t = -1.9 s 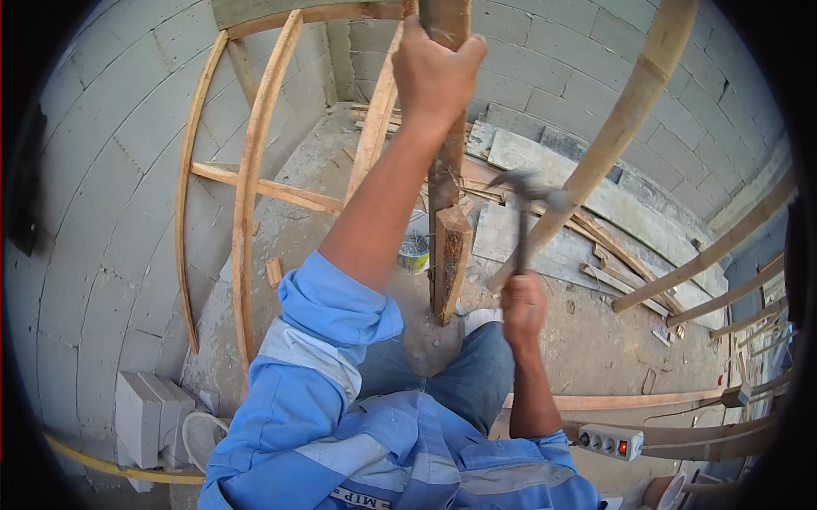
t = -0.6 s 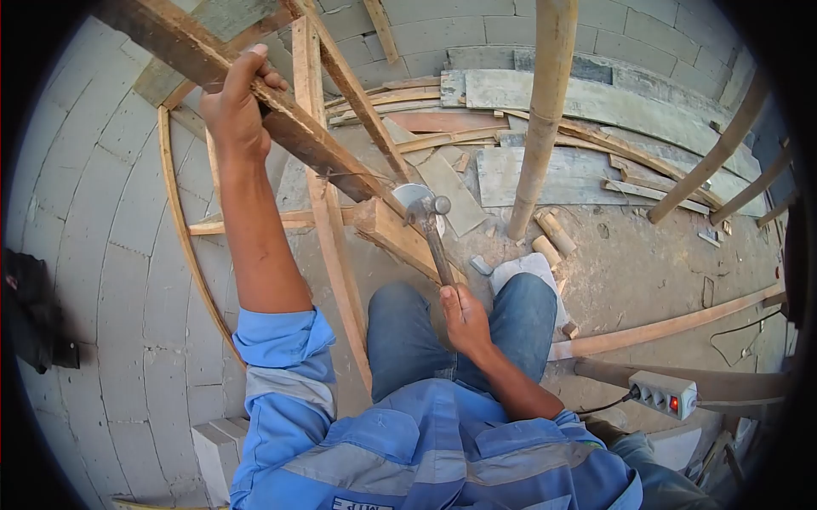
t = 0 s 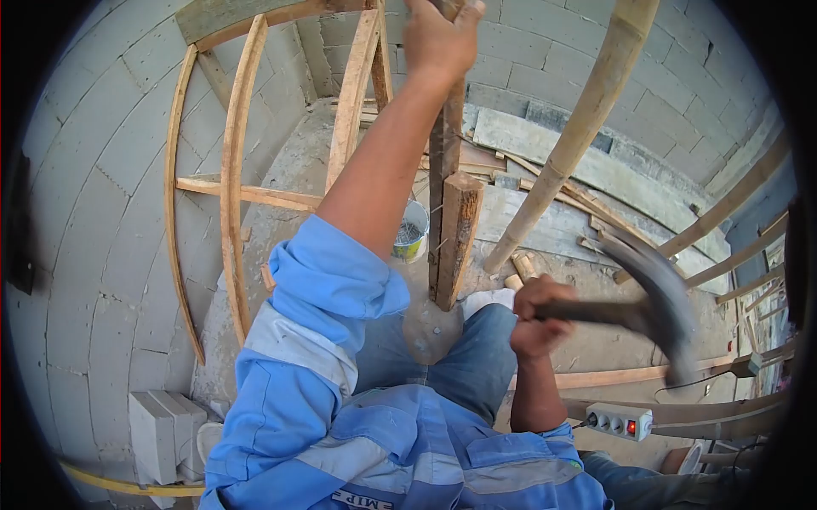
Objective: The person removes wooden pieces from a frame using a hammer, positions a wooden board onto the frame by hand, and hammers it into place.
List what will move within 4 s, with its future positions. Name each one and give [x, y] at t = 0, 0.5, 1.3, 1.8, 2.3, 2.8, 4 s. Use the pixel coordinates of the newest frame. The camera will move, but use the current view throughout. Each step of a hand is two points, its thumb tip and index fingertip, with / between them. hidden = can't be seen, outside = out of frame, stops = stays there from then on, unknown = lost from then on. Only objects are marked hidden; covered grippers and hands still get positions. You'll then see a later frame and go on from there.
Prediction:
claw hammer: [625, 312] [523, 208] [486, 219] [483, 216] [476, 221] [476, 225] [631, 289]
long dark wooden beam: [448, 134] [453, 135] [458, 189] [468, 158] [458, 152] [462, 157] [443, 147]
short light wooden block: [457, 236] [454, 235] [452, 254] [462, 268] [454, 266] [455, 275] [442, 225]
left hand: [483, 10]/[422, 4] [491, 9]/outside [521, 21]/[465, 6] [519, 19]/[465, 5] [507, 19]/[446, 2] [513, 24]/[466, 12] [480, 7]/[437, 5]
right hand: [553, 316]/[528, 292] [521, 271]/[506, 281] [497, 264]/[496, 281] [490, 263]/[490, 272] [482, 265]/[481, 273] [483, 269]/[482, 277] [520, 275]/[510, 264]

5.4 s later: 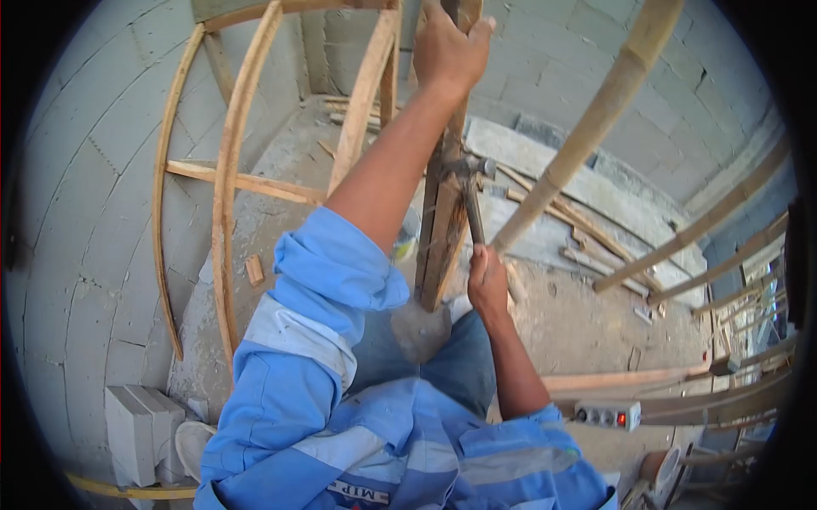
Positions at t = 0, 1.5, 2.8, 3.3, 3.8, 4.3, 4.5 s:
claw hammer: [471, 198] [440, 226] [457, 218] [426, 223] [413, 230] [506, 213] [603, 236]
long dark wooden beam: [448, 140] [416, 132] [474, 112] [433, 113] [433, 117] [496, 126] [504, 132]
short light wooden block: [449, 245] [426, 237] [482, 202] [464, 230] [471, 239] [504, 239] [507, 246]
left hand: [491, 19]/[444, 10] [442, 29]/[430, 43] [504, 36]/[499, 44] [458, 23]/[454, 26] [453, 29]/[447, 34] [534, 54]/[521, 53] [543, 63]/[533, 59]
right hand: [479, 246]/[475, 253] [434, 269]/[430, 275] [458, 251]/[455, 220] [446, 252]/[442, 227] [434, 252]/[437, 234] [505, 268]/[488, 282] [574, 289]/[545, 284]

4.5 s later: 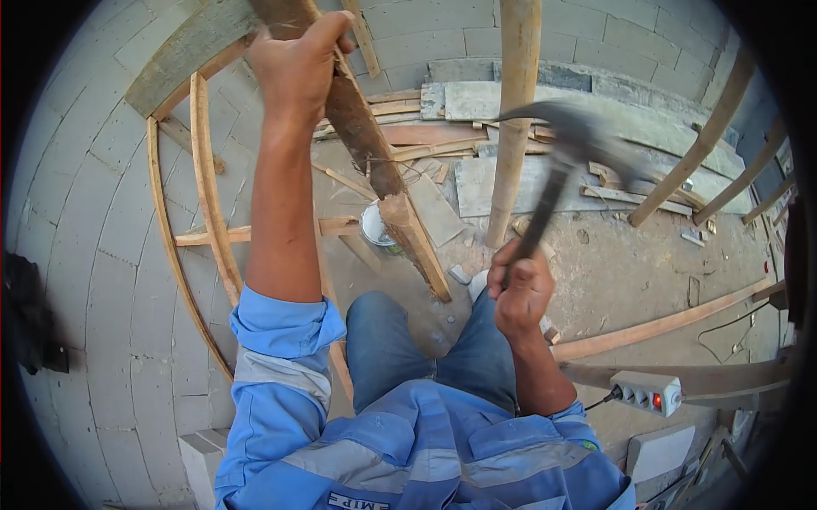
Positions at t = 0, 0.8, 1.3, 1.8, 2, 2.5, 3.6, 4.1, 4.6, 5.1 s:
claw hammer: [555, 178] [570, 263] [396, 237] [384, 243] [373, 246] [363, 251] [415, 229] [399, 242] [387, 235] [375, 219]
long dark wooden beam: [352, 117] [307, 130] [295, 141] [298, 154] [295, 158] [288, 155] [295, 137] [274, 185] [263, 183] [253, 153]
short light wooden block: [411, 240] [381, 241] [366, 243] [406, 246] [406, 235] [400, 224] [362, 216] [318, 270] [333, 268] [338, 228]
left hand: [345, 19]/[340, 23] [286, 45]/[283, 48] [275, 49]/[268, 55] [248, 67]/[251, 69] [240, 71]/[240, 80] [234, 78]/[229, 85] [270, 55]/[268, 60] [251, 68]/[254, 85] [228, 93]/[218, 99] [223, 84]/[216, 88]
right hand: [524, 266]/[495, 264] [453, 289]/[454, 281] [411, 282]/[426, 286] [410, 272]/[418, 234] [400, 280]/[408, 231] [388, 278]/[403, 226] [429, 280]/[421, 282] [417, 298]/[424, 305] [403, 284]/[415, 274] [382, 260]/[396, 231]

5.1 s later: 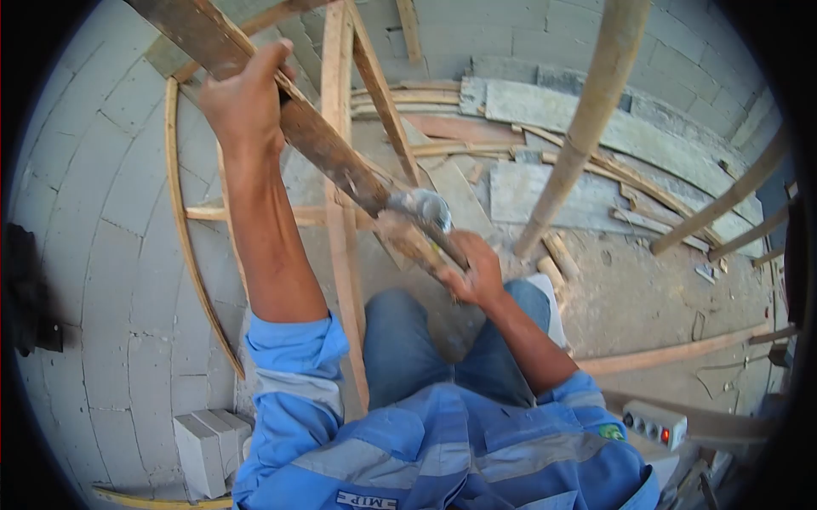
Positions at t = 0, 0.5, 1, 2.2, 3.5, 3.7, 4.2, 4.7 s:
claw hammer: [431, 227] [415, 240] [460, 239] [427, 249] [455, 269] [457, 262] [457, 278] [468, 284]
long dark wooden beam: [313, 138] [320, 117] [317, 150] [306, 142] [327, 149] [331, 140] [310, 167] [344, 146]
short light wooden block: [412, 245] [418, 235] [421, 257] [393, 239] [421, 256] [423, 242] [414, 269] [431, 263]
left hand: [285, 43]/[273, 47] [292, 30]/[292, 41] [272, 45]/[275, 51] [262, 52]/[264, 57] [287, 44]/[285, 54] [289, 38]/[286, 47] [258, 68]/[263, 76] [303, 33]/[297, 41]
right hand: [437, 274]/[451, 241] [434, 236]/[435, 232] [476, 289]/[466, 314] [425, 296]/[451, 265] [461, 316]/[466, 322] [466, 295]/[469, 297] [470, 312]/[466, 330] [471, 317]/[474, 326]

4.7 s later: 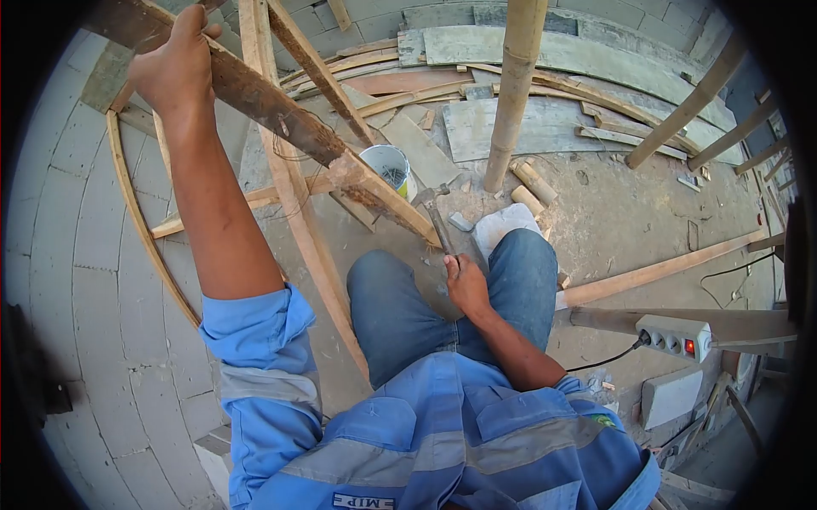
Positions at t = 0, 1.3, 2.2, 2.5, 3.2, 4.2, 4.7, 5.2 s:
long dark wooden beam: [262, 102] [244, 143] [300, 52] [297, 61] [257, 103] [306, 85] hidden hidden
short light wooden block: [380, 198] [377, 215] [386, 154] [382, 146] [364, 181] [399, 173] hidden hidden
left hand: [199, 10]/[198, 21] [154, 65]/[160, 72] outside outside [197, 21]/[194, 27] outside unknown
right hand: [449, 257]/[455, 267] [455, 261]/[460, 273] [446, 248]/[453, 257] [449, 244]/[460, 251] [445, 252]/[456, 260] [458, 254]/[463, 262] unknown

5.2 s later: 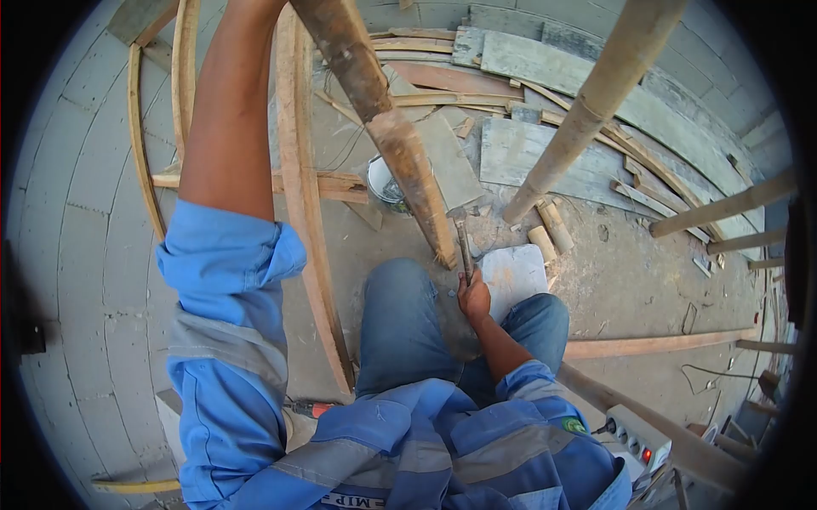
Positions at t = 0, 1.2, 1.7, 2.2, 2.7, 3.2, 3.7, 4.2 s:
claw hammer: hidden [456, 260] [456, 261] [453, 272] [458, 284] [461, 282] [472, 249] hidden
long dark wooden beam: hidden [299, 70] [305, 77] [247, 179] [247, 252] [256, 247] [298, 365] [368, 119]
short light wooden block: hidden [408, 205] [416, 211] [402, 262] [427, 319] [437, 323] [462, 378] [468, 324]

